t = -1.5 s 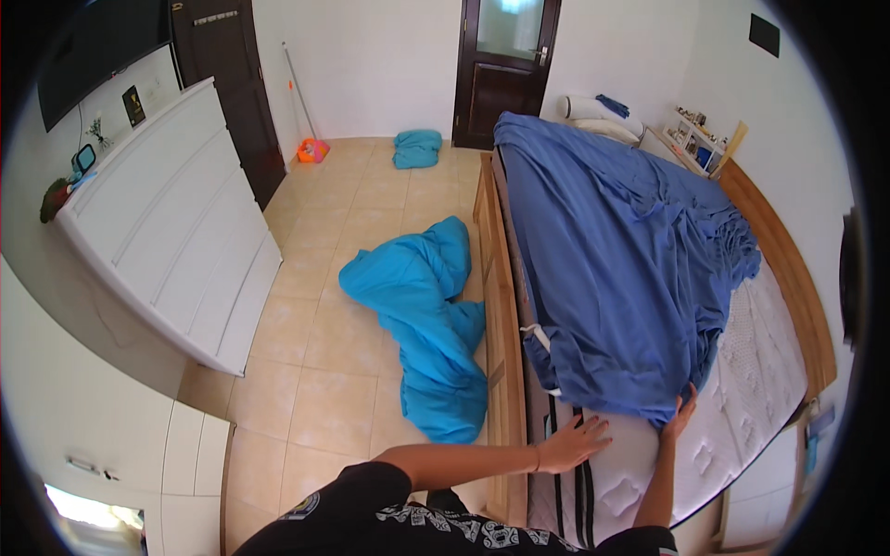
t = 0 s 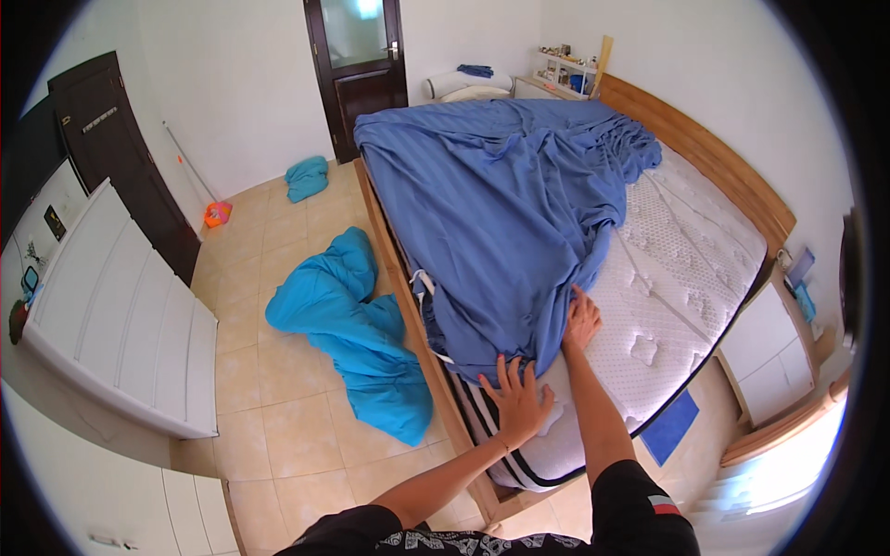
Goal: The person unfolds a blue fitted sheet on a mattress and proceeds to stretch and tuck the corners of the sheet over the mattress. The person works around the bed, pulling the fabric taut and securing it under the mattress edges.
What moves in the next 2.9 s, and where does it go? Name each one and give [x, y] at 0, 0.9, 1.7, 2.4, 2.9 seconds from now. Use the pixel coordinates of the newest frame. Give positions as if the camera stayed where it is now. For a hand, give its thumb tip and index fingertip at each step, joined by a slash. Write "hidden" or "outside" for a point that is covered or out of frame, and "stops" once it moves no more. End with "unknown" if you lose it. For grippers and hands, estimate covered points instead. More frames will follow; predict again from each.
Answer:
blue fitted sheet: [503, 215] [555, 226] [532, 224] [548, 224] [574, 211]
left hand: [546, 388]/[530, 366] [530, 380]/[523, 364] [535, 394]/[526, 376] [515, 388]/[500, 379] [487, 368]/[479, 364]
right hand: [574, 302]/[578, 286] [602, 376]/[608, 369] [607, 382]/[616, 371] [593, 384]/[599, 363] [610, 352]/[614, 338]

